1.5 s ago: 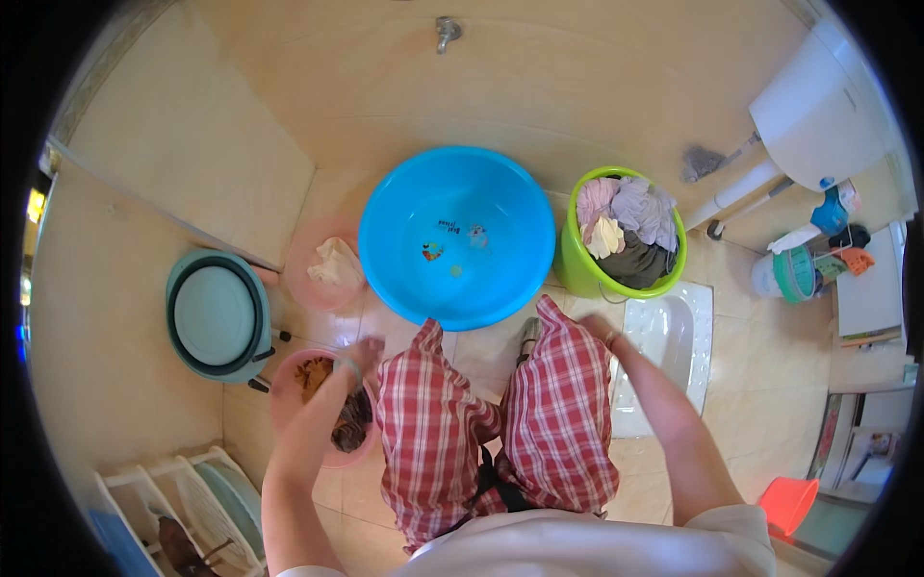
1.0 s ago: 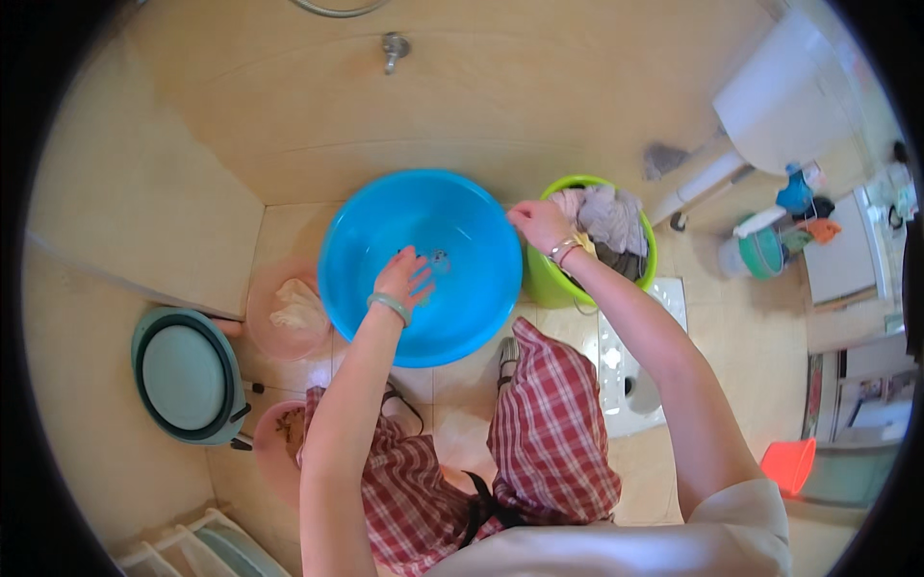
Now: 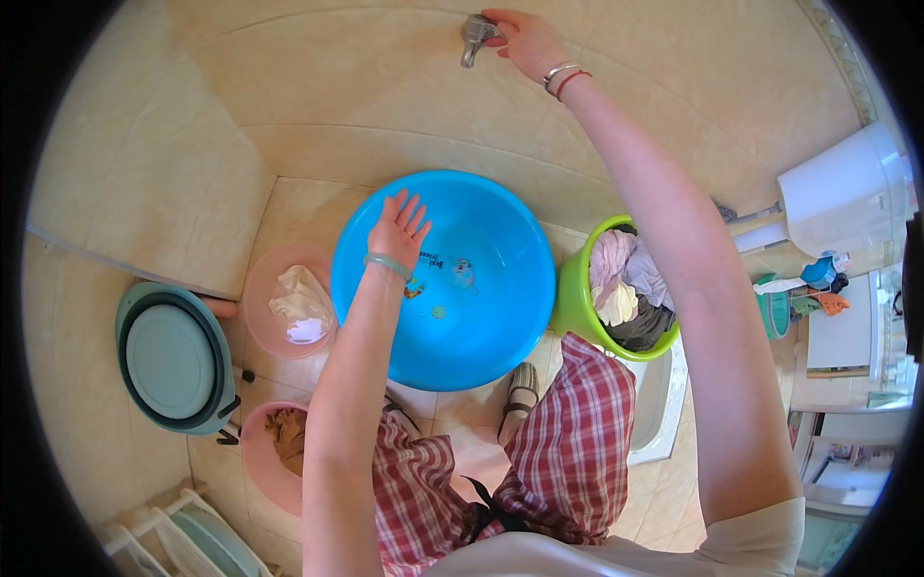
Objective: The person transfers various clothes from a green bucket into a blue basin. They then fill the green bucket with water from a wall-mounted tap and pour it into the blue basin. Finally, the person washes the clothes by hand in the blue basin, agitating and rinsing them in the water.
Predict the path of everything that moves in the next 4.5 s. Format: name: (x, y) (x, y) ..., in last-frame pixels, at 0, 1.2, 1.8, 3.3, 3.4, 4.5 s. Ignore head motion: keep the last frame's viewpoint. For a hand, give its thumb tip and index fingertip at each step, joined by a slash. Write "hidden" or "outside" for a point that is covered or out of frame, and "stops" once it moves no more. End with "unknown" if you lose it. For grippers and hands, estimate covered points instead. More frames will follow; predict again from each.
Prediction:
metal tap handle: (479, 29) (445, 53) hidden hidden hidden hidden
small pale yellow cloth: (619, 303) (607, 290) (452, 409) (442, 426) stops
lavender-grey garment: (647, 271) (647, 271) (647, 271) (461, 302) (460, 305) (452, 341)
pink garment: (609, 261) (609, 261) (609, 261) (609, 261) (609, 261) (523, 266)
left hand: (387, 197)/(405, 191) (486, 280)/(490, 272) (462, 393)/(458, 383) (402, 293)/(401, 285) (403, 295)/(400, 286) (471, 274)/(470, 263)
right hand: (496, 21)/(482, 13) (611, 275)/(618, 262) (496, 367)/(499, 356) (489, 295)/(490, 293) (491, 297)/(491, 295) (539, 256)/(539, 256)

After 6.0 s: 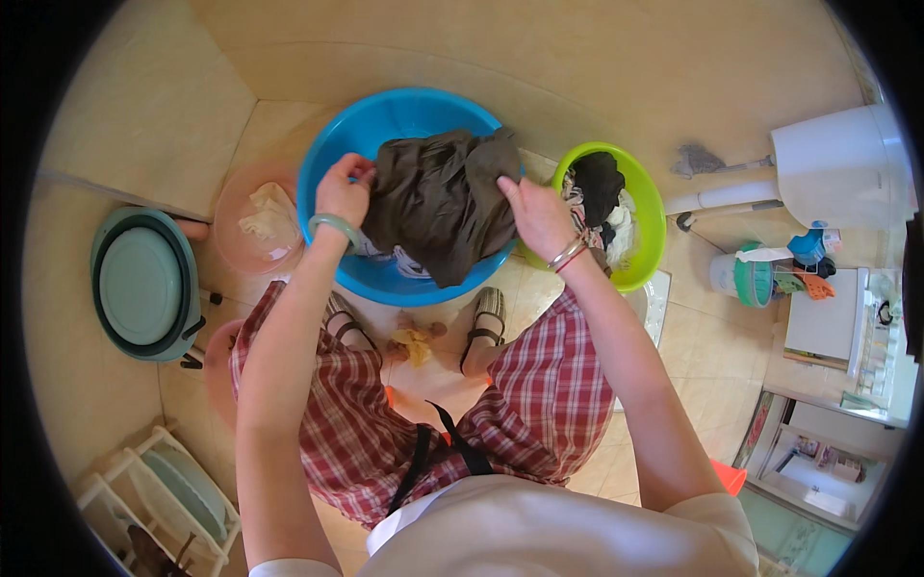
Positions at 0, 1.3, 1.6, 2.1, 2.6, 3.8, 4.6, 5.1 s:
dark olive garment: (437, 199) (389, 229) stops
small black garment: (596, 183) (622, 129) (496, 168) (463, 212) stops
pink and black patterned garment: (576, 213) (576, 213) (576, 213) (576, 213) (581, 203) (401, 164) (382, 154) (382, 154)
brown and white garment: hidden (593, 259) (593, 259) (593, 259) (593, 259) hidden (603, 232) (515, 155)
left hand: (370, 171)/(367, 168) (460, 185)/(462, 182) (427, 168)/(428, 161) (440, 175)/(441, 167) (452, 183)/(457, 178) (376, 146)/(371, 133) (441, 166)/(448, 158) (470, 161)/(484, 157)
right hand: (504, 182)/(521, 199) (665, 135)/(662, 134) (566, 121)/(571, 120) (569, 171)/(578, 174) (593, 190)/(593, 197) (502, 105)/(494, 109) (625, 215)/(624, 220) (554, 112)/(542, 120)

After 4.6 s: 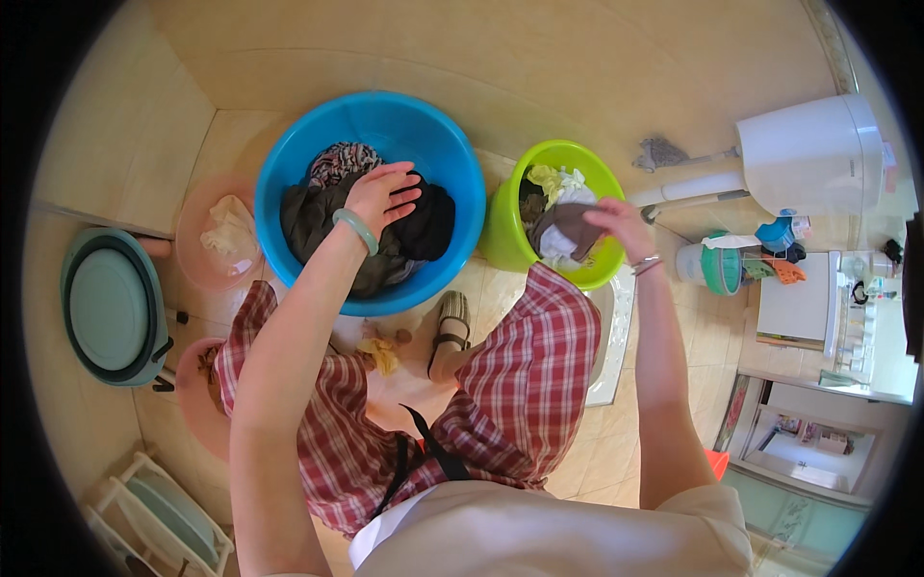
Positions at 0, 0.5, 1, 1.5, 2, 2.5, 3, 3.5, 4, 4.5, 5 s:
brown and white garment: (566, 231) (477, 160) (405, 111) (364, 78) (350, 157) stops
white and yellow garment: (560, 185) hidden hidden hidden (560, 191) (588, 195) (437, 159) (420, 162) (383, 189) (360, 251) (360, 251)
left hand: (400, 173)/(407, 165) (427, 167)/(441, 163) (306, 75)/(303, 68) (274, 70)/(276, 61) (337, 121)/(344, 114) (364, 129)/(373, 123) (436, 176)/(433, 162) (351, 134)/(368, 139) (325, 139)/(324, 155) (358, 185)/(349, 177) (391, 200)/(383, 190)
right hand: (588, 213)/(587, 218) (510, 115)/(499, 123) (488, 37)/(487, 38) (426, 12)/(420, 4) (570, 195)/(576, 190) (655, 160)/(640, 160) (499, 120)/(488, 99) (566, 182)/(572, 170) (449, 180)/(446, 143) (545, 168)/(546, 170) (562, 224)/(572, 222)

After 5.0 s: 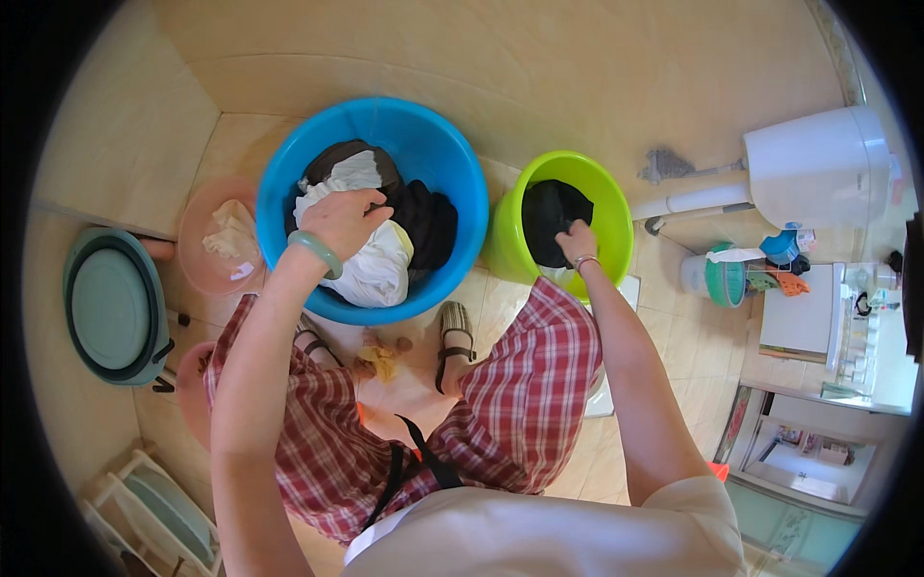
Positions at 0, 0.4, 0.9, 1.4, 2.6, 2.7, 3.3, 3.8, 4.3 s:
long black garment: (554, 219) (583, 198) (351, 168) (414, 219) (431, 222) stops
rounded black garment: hidden hidden (548, 208) (548, 208) (548, 208) (548, 208) (552, 209) (559, 168) (395, 168)
left hand: (385, 211)/(377, 200) (411, 223)/(406, 188) (368, 184)/(365, 151) (413, 211)/(415, 194) (410, 206)/(412, 191) (418, 210)/(420, 195) (427, 226)/(427, 210) (455, 183)/(446, 174) (369, 157)/(359, 154)
right hand: (559, 233)/(570, 231) (674, 155)/(677, 150) (545, 62)/(562, 57) (448, 189)/(444, 199) (559, 197)/(557, 199) (560, 219)/(564, 217) (541, 209)/(552, 206) (607, 160)/(594, 143) (447, 170)/(449, 159)

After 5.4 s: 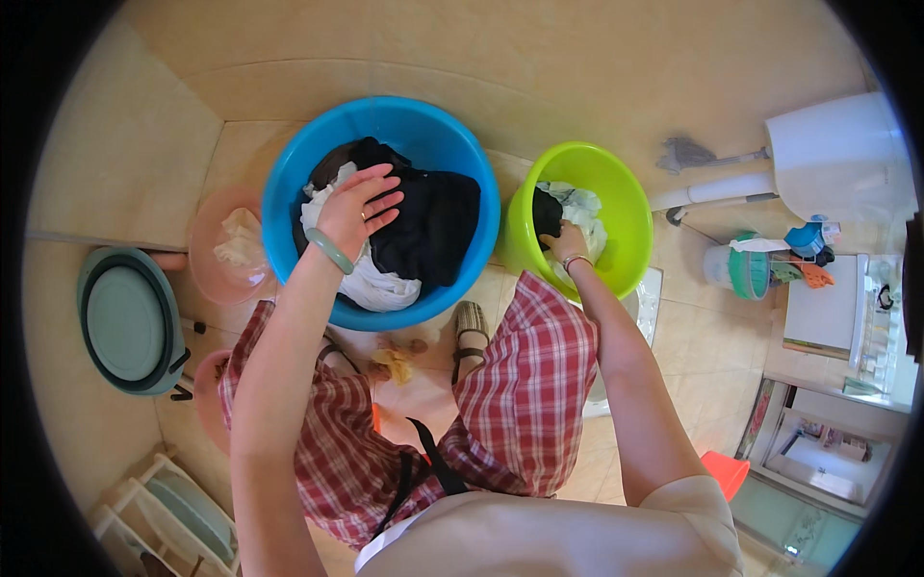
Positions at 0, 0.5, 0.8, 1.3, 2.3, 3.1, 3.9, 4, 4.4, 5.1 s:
wide black garment: (546, 213) (550, 217) (591, 180) (401, 173) (337, 177) stops
large white garment: (585, 235) (585, 235) (585, 235) (585, 235) (585, 235) (576, 240) (585, 233) (571, 233) (581, 232) (622, 187)
left hand: (379, 177)/(386, 167) (386, 176)/(395, 166) (403, 178)/(413, 169) (359, 164)/(355, 150) (311, 155)/(320, 138) (429, 177)/(439, 172) (424, 188)/(434, 183) (420, 192)/(430, 187) (449, 198)/(458, 195) (482, 189)/(490, 190)
right hand: (544, 235)/(560, 216) (553, 214)/(560, 213) (661, 170)/(657, 177) (504, 135)/(503, 150) (471, 131)/(457, 129) (582, 238)/(595, 235) (610, 236)/(615, 227) (582, 239)/(605, 232) (605, 224)/(611, 218) (737, 211)/(705, 167)

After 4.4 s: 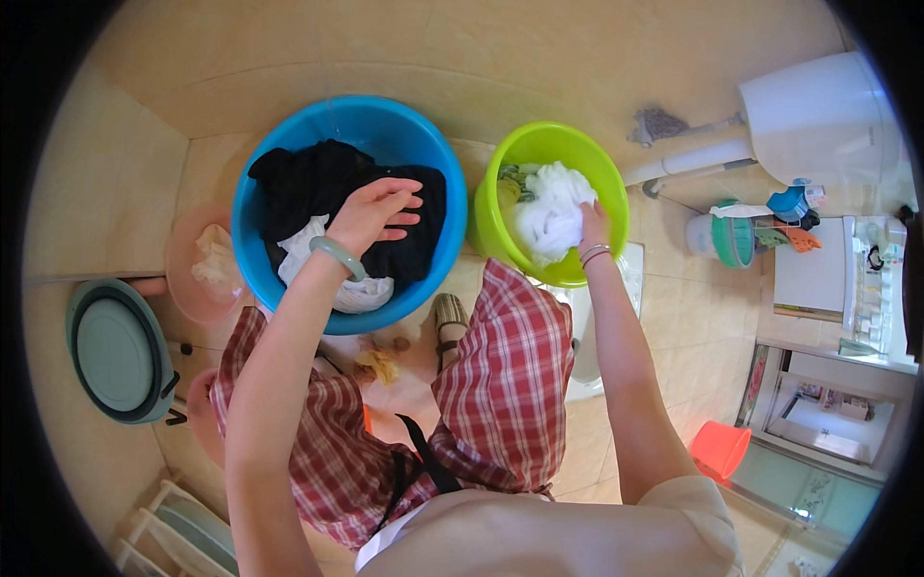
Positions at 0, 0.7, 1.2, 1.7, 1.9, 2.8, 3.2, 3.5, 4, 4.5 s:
large white garment: (554, 212) (578, 161) (414, 168) (353, 182) (354, 168) (370, 153) (364, 170) (363, 170) (369, 162) (366, 180)
left hand: (407, 191)/(417, 187) (435, 178)/(447, 179) (315, 195)/(326, 203) (301, 180)/(299, 164) (310, 194)/(309, 176) (351, 176)/(338, 155) (348, 197)/(335, 176) (348, 217)/(338, 183) (393, 200)/(388, 169) (453, 239)/(452, 210)
right hand: (579, 202)/(585, 196) (712, 177)/(673, 133) (572, 131)/(529, 105) (397, 159)/(412, 134) (405, 180)/(409, 169) (379, 171)/(393, 134) (367, 188)/(375, 165) (371, 188)/(376, 165) (540, 140)/(537, 143) (529, 208)/(534, 207)

